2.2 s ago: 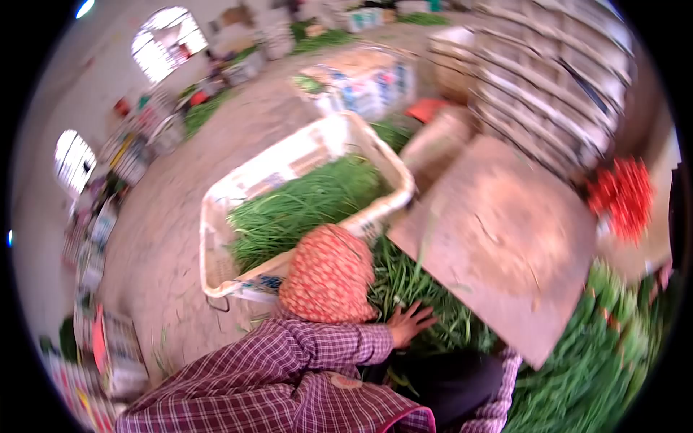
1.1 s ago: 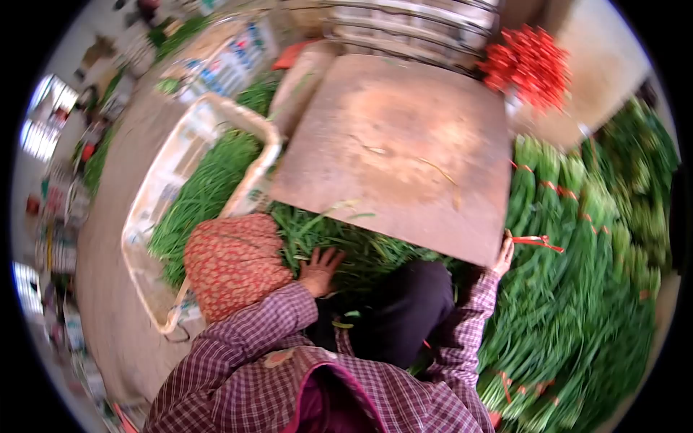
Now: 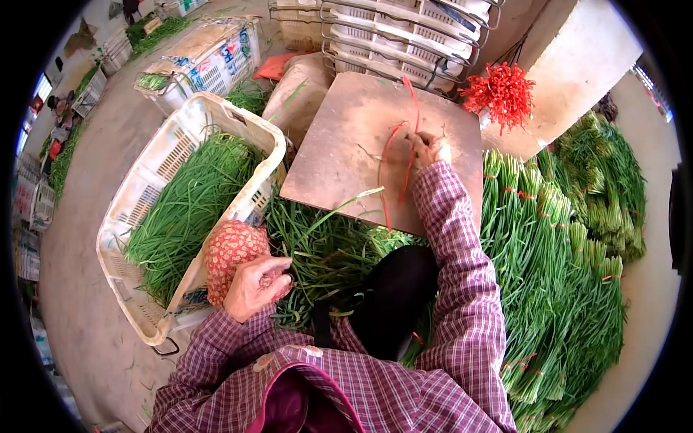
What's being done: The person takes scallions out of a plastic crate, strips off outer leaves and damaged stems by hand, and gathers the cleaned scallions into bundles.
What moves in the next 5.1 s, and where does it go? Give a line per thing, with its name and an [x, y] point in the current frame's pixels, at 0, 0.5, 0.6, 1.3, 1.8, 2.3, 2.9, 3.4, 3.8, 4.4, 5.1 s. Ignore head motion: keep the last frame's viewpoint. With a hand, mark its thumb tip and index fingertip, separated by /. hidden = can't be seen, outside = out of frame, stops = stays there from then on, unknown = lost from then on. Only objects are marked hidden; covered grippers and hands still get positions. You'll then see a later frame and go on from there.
bunch of scallions: hidden hidden hidden hidden [145, 216] [150, 220] [134, 236] [134, 222] [130, 222] [136, 194] [131, 207]
red plastic tie: [415, 141] [509, 198] [503, 216] hidden hidden hidden hidden hidden hidden hidden hidden
white plastic crate of scallions: [189, 211] [189, 211] [189, 211] [189, 211] [176, 230] [168, 234] [161, 233] [171, 221] stops
left hand: [289, 278]/[288, 257] [335, 275]/[333, 276] [333, 294]/[332, 289] [121, 285]/[106, 289] [125, 288]/[118, 292] [126, 288]/[116, 291] [125, 286]/[109, 286] [137, 242]/[110, 220] [131, 228]/[121, 216] [122, 226]/[101, 216] [156, 227]/[140, 207]
right hand: [411, 133]/[411, 135] [511, 196]/[512, 195] [507, 209]/[512, 210] [162, 204]/[160, 179] [137, 260]/[124, 232] [144, 263]/[130, 245] [128, 242]/[123, 222] [129, 222]/[127, 198] [137, 238]/[115, 206] [130, 208]/[126, 179] [125, 217]/[117, 197]

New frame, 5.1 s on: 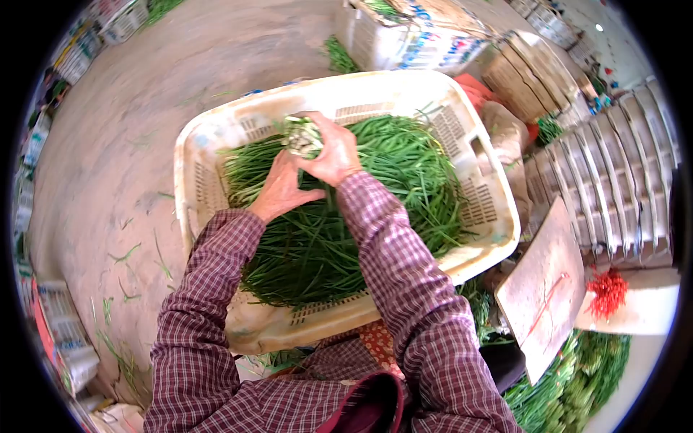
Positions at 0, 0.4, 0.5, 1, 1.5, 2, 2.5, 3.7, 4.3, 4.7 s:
bunch of scallions: [312, 149] [478, 89] [530, 88] [493, 297] [491, 375] [502, 382] [490, 395] [460, 372] [446, 362] [465, 367]
left hand: [325, 199]/[309, 147] [316, 231]/[311, 180] [315, 230]/[312, 177] [569, 331]/[565, 234] [438, 415]/[447, 384] outside/[464, 403] outside/[446, 404] [389, 417]/[399, 386] [375, 407]/[388, 365] [409, 412]/[434, 357]
right hand: [292, 157]/[299, 117] [565, 62]/[564, 43] [658, 122]/[646, 92] [618, 300]/[620, 271] [585, 365]/[565, 330] [525, 399]/[544, 354] [549, 387]/[550, 364] [526, 383]/[539, 349] [536, 368]/[546, 338] [536, 331]/[522, 332]

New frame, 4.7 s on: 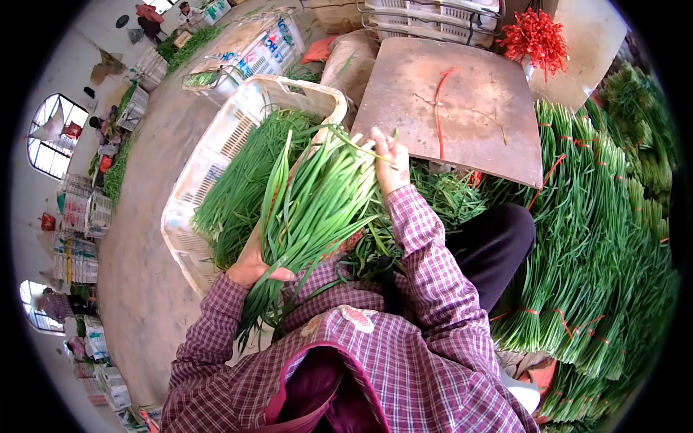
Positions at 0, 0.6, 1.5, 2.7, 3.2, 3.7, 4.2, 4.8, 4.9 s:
bunch of scallions: [309, 211] [304, 200] [286, 182] [298, 181] [297, 183] [292, 190] [284, 202] [280, 211] [280, 211]
left hand: [291, 279]/[288, 222] [282, 270]/[283, 239] [264, 244]/[261, 221] [267, 235]/[259, 202] [259, 229]/[258, 187] [252, 222]/[253, 185] [245, 230]/[256, 189] [237, 219]/[262, 190] [237, 218]/[260, 189]
right hand: [376, 129]/[366, 145] [352, 145]/[372, 140] [399, 139]/[406, 137] [340, 158]/[358, 135] [355, 144]/[362, 137] [426, 148]/[439, 144] [412, 146]/[419, 150] [313, 170]/[311, 154] [314, 161]/[312, 152]

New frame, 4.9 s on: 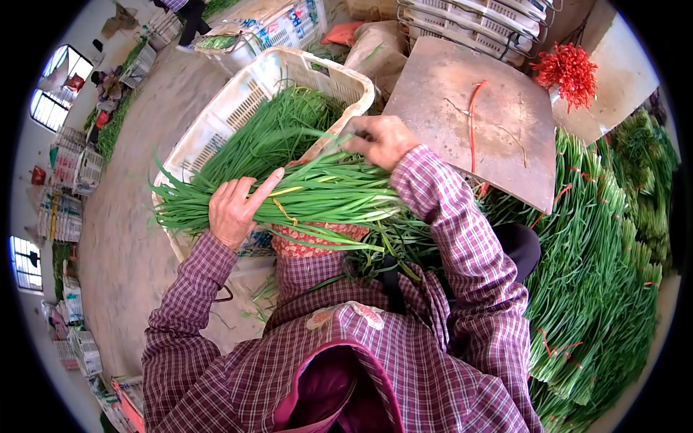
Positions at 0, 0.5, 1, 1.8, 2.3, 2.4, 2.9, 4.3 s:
bunch of scallions: [298, 197] [304, 197] [304, 197] [297, 198] [304, 199] [297, 199] [238, 203] [311, 170]
left hand: [247, 197]/[281, 170] [251, 198]/[284, 173] [252, 197]/[284, 171] [248, 199]/[282, 170] [253, 202]/[280, 175] [254, 199]/[281, 176] [242, 190]/[266, 172] [291, 238]/[302, 209]
right hand: [346, 149]/[344, 139] [479, 143]/[479, 145] [492, 180]/[497, 175] [373, 141]/[374, 145] [491, 178]/[489, 174] [453, 172]/[450, 165] [336, 175]/[331, 165] [415, 146]/[413, 135]

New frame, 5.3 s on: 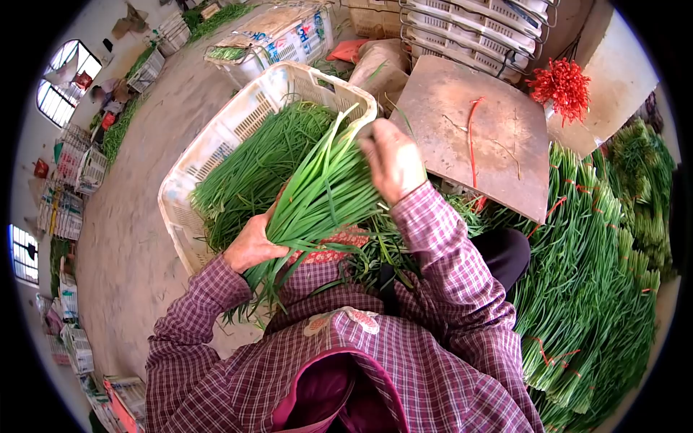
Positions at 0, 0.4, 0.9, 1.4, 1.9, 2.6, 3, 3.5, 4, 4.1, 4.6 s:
bunch of scallions: [314, 200] [307, 195] [308, 199] [302, 195] [299, 197] [292, 173] [287, 187] [279, 199] [274, 208] [275, 210] [281, 216]
left hand: [291, 248]/[298, 220] [272, 255]/[279, 230] [272, 256]/[280, 228] [268, 254]/[274, 222] [263, 253]/[267, 222] [253, 224]/[247, 190] [238, 216]/[250, 173] [219, 219]/[243, 178] [213, 216]/[243, 181] [217, 217]/[247, 183] [226, 212]/[257, 189]
right hand: [361, 145]/[368, 141] [486, 130]/[480, 130] [370, 150]/[388, 140] [417, 138]/[424, 127] [455, 122]/[458, 120] [381, 168]/[387, 146] [383, 186]/[379, 165] [409, 182]/[413, 178] [398, 159]/[404, 149] [376, 152]/[382, 146] [390, 162]/[401, 161]

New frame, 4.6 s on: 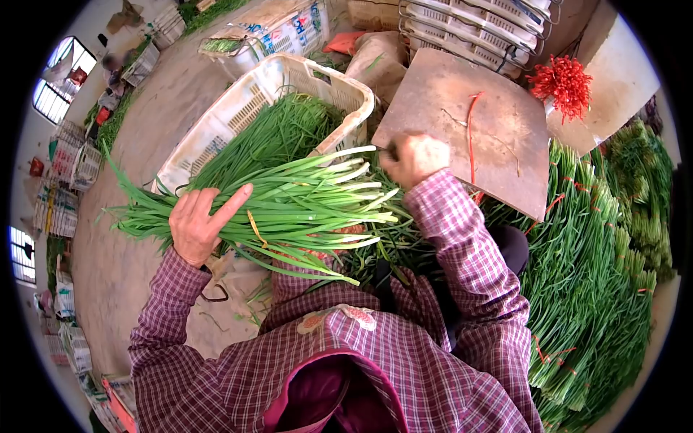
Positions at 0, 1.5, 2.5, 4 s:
bunch of scallions: [273, 211] [271, 160] [283, 169] [289, 172]
left hand: [216, 208]/[248, 183] [267, 229]/[278, 204] [282, 213]/[294, 199] [284, 225]/[297, 207]
right hand: [387, 156]/[399, 154] [389, 169]/[399, 137] [374, 197]/[372, 172] [414, 149]/[414, 151]

